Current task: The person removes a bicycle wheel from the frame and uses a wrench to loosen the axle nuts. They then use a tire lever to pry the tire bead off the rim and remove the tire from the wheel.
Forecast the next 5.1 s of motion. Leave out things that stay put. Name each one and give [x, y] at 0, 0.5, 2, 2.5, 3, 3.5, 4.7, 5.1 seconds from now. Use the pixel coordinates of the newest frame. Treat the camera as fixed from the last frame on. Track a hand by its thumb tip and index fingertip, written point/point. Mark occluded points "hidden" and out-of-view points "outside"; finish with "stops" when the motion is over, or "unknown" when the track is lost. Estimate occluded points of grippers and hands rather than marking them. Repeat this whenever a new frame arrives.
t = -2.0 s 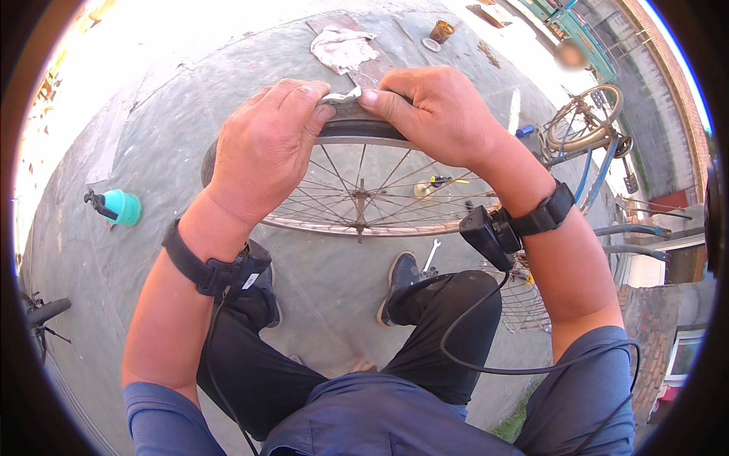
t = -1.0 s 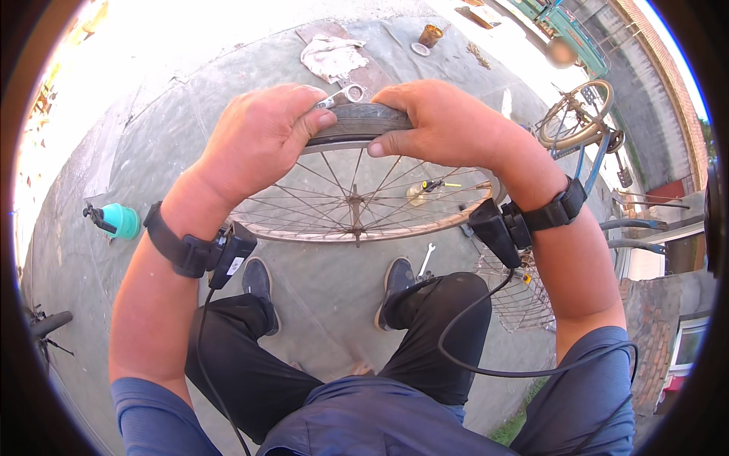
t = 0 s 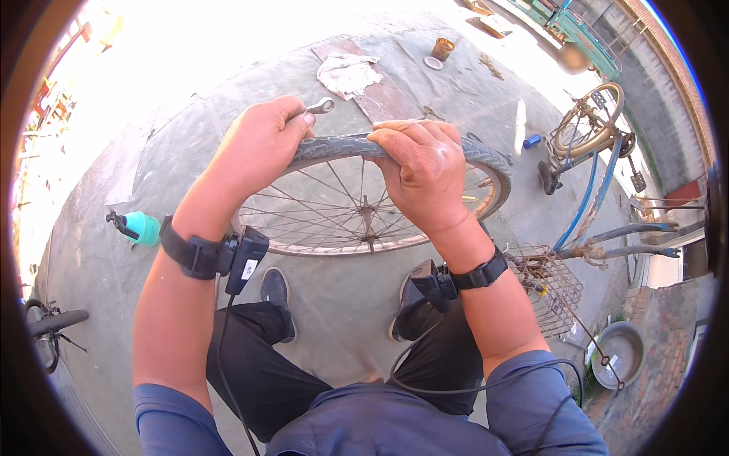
spoked bicycle wheel with tire: [367, 205] [377, 213] [373, 204] [372, 206] [378, 215] [380, 224] [364, 231] [363, 238]
silver offset ring wrench: [305, 113] [308, 110] [329, 96] [282, 152] [322, 232] [333, 228] [320, 224] [281, 209]
left hand: [307, 112]/[303, 127] [311, 113]/[306, 129] [328, 99]/[319, 111] [286, 146]/[302, 148] [326, 233]/[323, 223] [332, 227]/[341, 226] [327, 207]/[335, 213] [287, 204]/[289, 205]
right hand: [375, 152]/[379, 142] [378, 162]/[395, 143] [359, 124]/[395, 132] [363, 112]/[394, 121] [379, 149]/[393, 118] [351, 165]/[381, 148] [322, 135]/[371, 154] [318, 148]/[366, 171]

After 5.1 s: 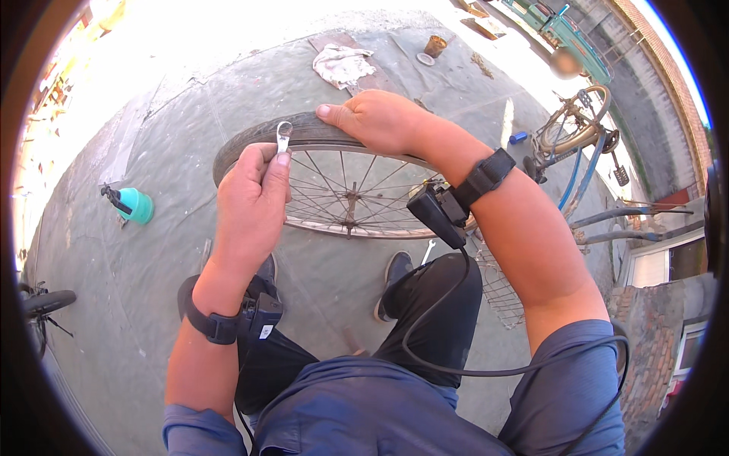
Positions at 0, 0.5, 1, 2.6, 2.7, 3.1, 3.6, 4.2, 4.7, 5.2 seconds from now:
spoked bicycle wheel with tire: [352, 195] [361, 193] [364, 182] [359, 175] [359, 175] [357, 177] [350, 178] stops
silver offset ring wrench: [280, 160] [318, 117] [330, 103] [309, 115] [310, 115] [300, 114] hidden hidden [274, 114] [278, 124]
left hand: [286, 154]/[288, 158] [324, 124]/[315, 117] [341, 111]/[319, 115] [300, 115]/[283, 127] [299, 115]/[282, 124] [280, 117]/[269, 121] [263, 114]/[265, 115] [252, 120]/[253, 120] [272, 116]/[261, 131] [286, 114]/[289, 130]
right hand: [317, 110]/[357, 137] [351, 113]/[374, 148] [370, 120]/[390, 120] [336, 90]/[357, 104] [335, 90]/[356, 105] [317, 88]/[340, 102] [308, 92]/[317, 99] [288, 88]/[308, 102] [288, 87]/[311, 100] [290, 86]/[314, 95]

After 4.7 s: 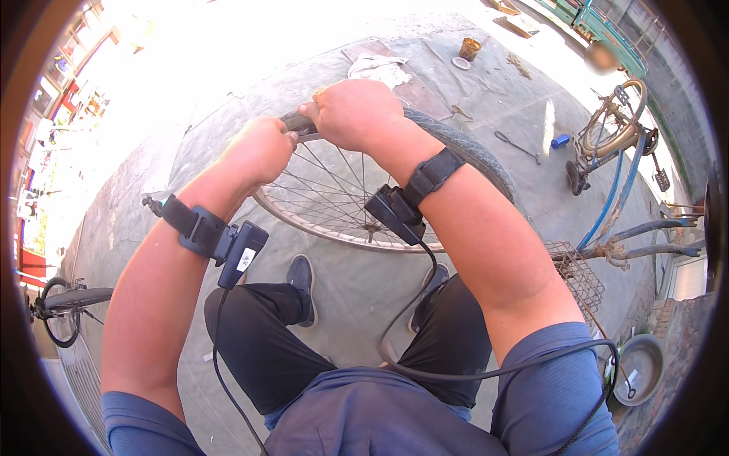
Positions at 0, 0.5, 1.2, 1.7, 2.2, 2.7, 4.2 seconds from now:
spoked bicycle wheel with tire: [375, 198] [374, 200] [370, 190] [356, 181] [348, 180] [338, 182] [358, 185]
silver offset ring wrench: [296, 135] [301, 145] [315, 136] [328, 139] [332, 157] [335, 168] [355, 177]
left hand: [294, 137]/[286, 151] [308, 135]/[312, 150] [313, 125]/[328, 143] [323, 125]/[334, 150] [323, 130]/[336, 157] [324, 126]/[337, 156] [348, 130]/[359, 162]
right hand: [304, 109]/[331, 119] [307, 107]/[334, 114] [318, 100]/[347, 106] [323, 98]/[360, 105] [348, 133]/[338, 98] [357, 133]/[349, 94] [374, 143]/[375, 109]

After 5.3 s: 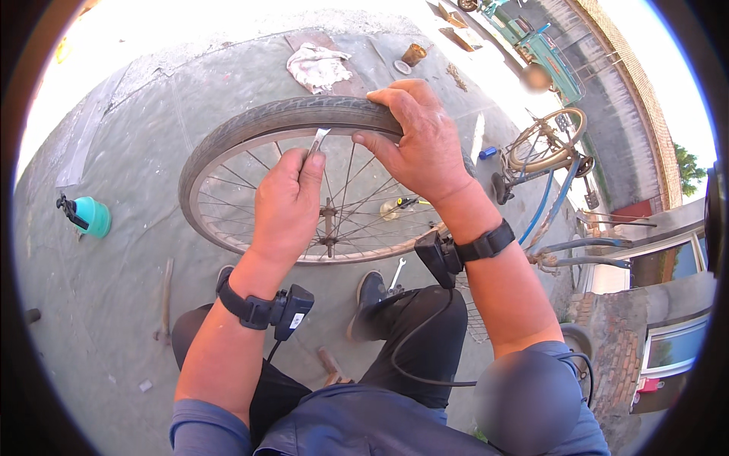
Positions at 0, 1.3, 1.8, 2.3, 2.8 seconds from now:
spoked bicycle wheel with tire: [328, 210] [306, 208] [269, 198] hidden hidden
silver offset ring wrench: [311, 157] [201, 169] [159, 154] hidden hidden
left hand: [318, 155]/[314, 167] [197, 108]/[180, 94] [159, 104]/[143, 99] unknown
right hand: [359, 137]/[374, 99] [485, 184]/[495, 165] [435, 285]/[436, 277] [392, 331]/[392, 330] [386, 331]/[390, 329]

